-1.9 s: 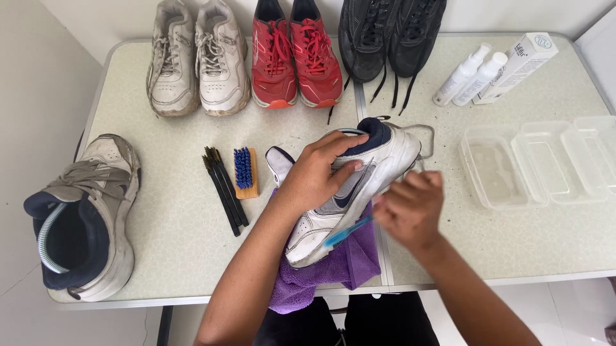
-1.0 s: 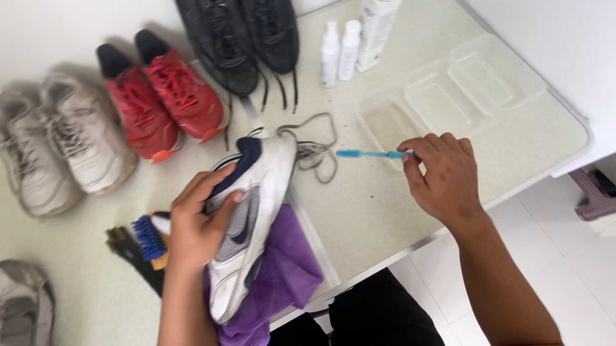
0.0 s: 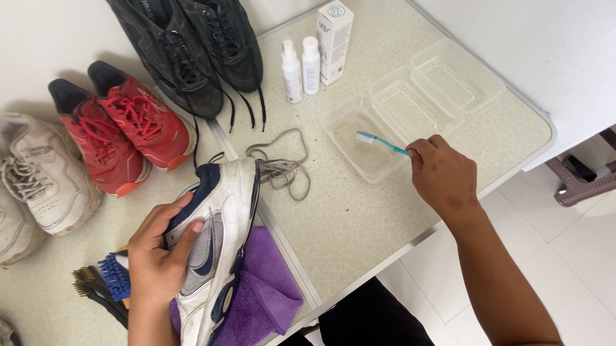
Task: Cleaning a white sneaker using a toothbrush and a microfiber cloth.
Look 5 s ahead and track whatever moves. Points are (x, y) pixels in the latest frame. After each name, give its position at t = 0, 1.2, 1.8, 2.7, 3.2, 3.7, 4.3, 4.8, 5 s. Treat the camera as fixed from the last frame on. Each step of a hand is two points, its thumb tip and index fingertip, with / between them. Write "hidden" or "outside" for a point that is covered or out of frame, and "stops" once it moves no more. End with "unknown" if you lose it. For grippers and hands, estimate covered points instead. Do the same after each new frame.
white and navy unlaced sneaker: (214, 245) (231, 236) (232, 233) stops
blue toothbrush: (389, 144) (411, 146) (417, 150) (409, 155) (407, 155) (310, 202) (260, 246) (260, 243) (241, 279)
left hand: (199, 222)/(190, 196) (220, 206)/(213, 180) (220, 205)/(214, 180) (219, 204)/(213, 178) stops
right hand: (417, 150)/(410, 152) (434, 153)/(430, 151) (438, 159)/(435, 156) (431, 159)/(435, 165) (430, 159)/(435, 166) (320, 195)/(322, 187) (267, 228)/(278, 218) (269, 225)/(277, 217) (246, 267)/(253, 263)

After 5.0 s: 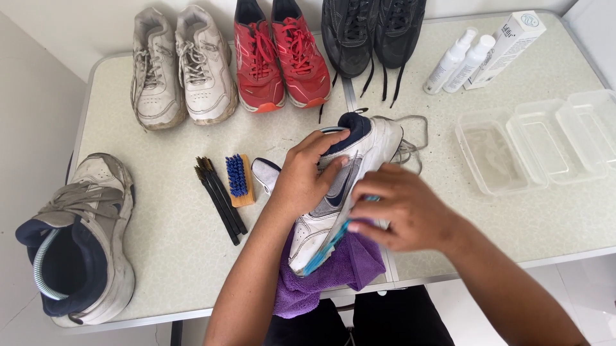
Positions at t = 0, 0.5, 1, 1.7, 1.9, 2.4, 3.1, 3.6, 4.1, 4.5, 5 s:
blue toothbrush: (339, 235) (343, 232) (358, 218) (377, 198) (393, 173) (391, 187) (364, 216) (362, 214) (368, 192) (386, 183) (376, 195)
right hand: (349, 226)/(354, 225) (358, 219)/(362, 216) (373, 205)/(380, 200) (391, 192)/(397, 189) (412, 168)/(419, 166) (404, 184)/(409, 182) (374, 208)/(377, 205) (374, 209)/(378, 206) (379, 186)/(386, 182) (395, 182)/(402, 178) (390, 190)/(396, 187)

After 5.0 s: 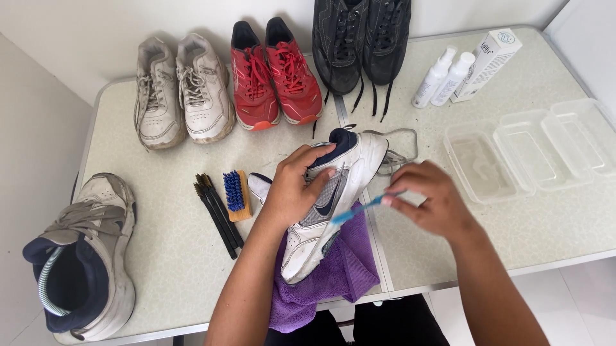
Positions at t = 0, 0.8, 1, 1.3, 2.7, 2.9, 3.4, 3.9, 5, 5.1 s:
blue toothbrush: (368, 206) (339, 240) (348, 230) (342, 234) (368, 191) (350, 219) (358, 212) (371, 194) (384, 170) (393, 149)
right hand: (381, 201)/(387, 198) (355, 228)/(361, 224) (364, 220)/(372, 215) (355, 221)/(365, 217) (384, 184)/(391, 179) (365, 211)/(370, 206) (371, 209)/(376, 207) (382, 194)/(388, 191) (398, 173)/(406, 173) (409, 154)/(417, 156)

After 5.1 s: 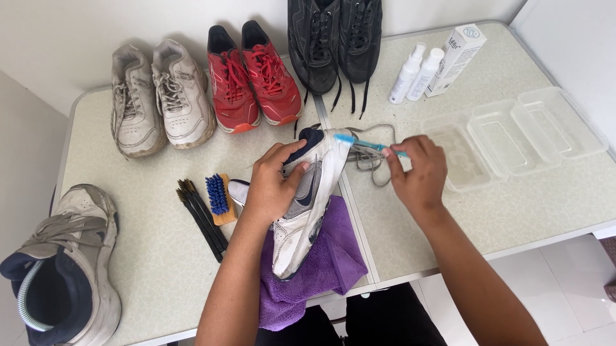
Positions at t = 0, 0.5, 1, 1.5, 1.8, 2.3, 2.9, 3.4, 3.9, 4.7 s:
white and navy unlaced sneaker: (309, 197) (304, 197) (302, 202) (275, 155) (247, 144) (239, 146) (262, 154) (307, 158) (316, 162) (286, 171)
blue toothbrush: (371, 145) (353, 186) (351, 188) (353, 208) (355, 197) (344, 194) (365, 184) (442, 154) (436, 135) (367, 151)
left hand: (303, 162)/(306, 140) (300, 162)/(284, 139) (300, 175)/(288, 148) (265, 150)/(226, 139) (234, 153)/(191, 164) (222, 157)/(182, 176) (218, 160)/(195, 173) (292, 191)/(271, 150) (305, 202)/(310, 200) (291, 205)/(289, 181)
right hand: (386, 149)/(394, 150) (365, 189)/(372, 189) (362, 191)/(369, 191) (369, 203)/(372, 199) (371, 197)/(376, 193) (356, 201)/(361, 199) (316, 212)/(343, 174) (351, 174)/(403, 141) (361, 158)/(405, 121) (385, 154)/(389, 151)

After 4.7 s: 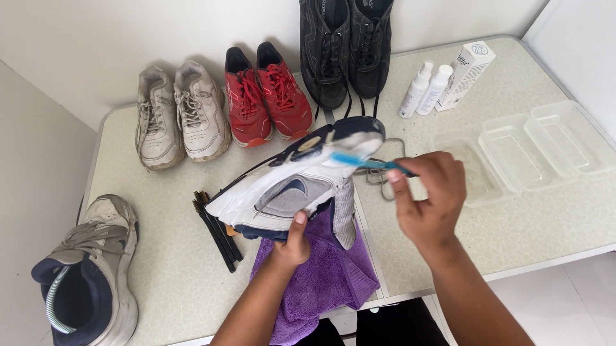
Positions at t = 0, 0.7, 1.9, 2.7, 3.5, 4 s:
white and navy unlaced sneaker: (296, 183) (285, 190) (282, 189) (280, 194) stops
blue toothbrush: (373, 164) (379, 158) (356, 165) (403, 145) (344, 177) (331, 180)
left hand: (301, 215)/(299, 192) (301, 222)/(289, 199) (304, 219)/(289, 191) (289, 226)/(265, 213) (287, 226)/(269, 212) (299, 222)/(286, 197)
right hand: (391, 167)/(395, 165) (401, 163)/(408, 152) (377, 163)/(382, 158) (413, 147)/(412, 147) (365, 175)/(370, 171) (352, 178)/(357, 175)

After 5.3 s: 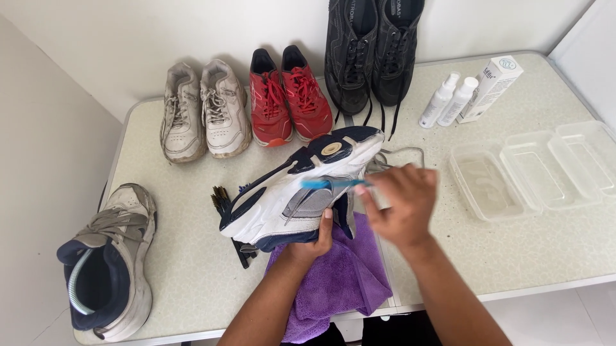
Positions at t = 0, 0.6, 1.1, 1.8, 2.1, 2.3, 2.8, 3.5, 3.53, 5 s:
blue toothbrush: (342, 184) (343, 180) (343, 178) (371, 166) (415, 155) (363, 180) (385, 172) (375, 176) (362, 181) (343, 200)
left hand: (335, 212)/(319, 193) (332, 208)/(316, 191) (325, 211)/(312, 189) (310, 215)/(299, 195) (317, 215)/(307, 193) (328, 221)/(310, 192) (332, 224)/(316, 196) (327, 222)/(312, 196) (329, 222)/(312, 196) (325, 215)/(304, 190)
right hand: (359, 185)/(364, 180) (362, 185)/(367, 180) (359, 179)/(365, 176) (389, 169)/(395, 166) (430, 155)/(432, 157) (379, 180)/(386, 177) (399, 173)/(404, 171) (391, 177)/(396, 173) (382, 182)/(388, 178) (361, 204)/(366, 204)

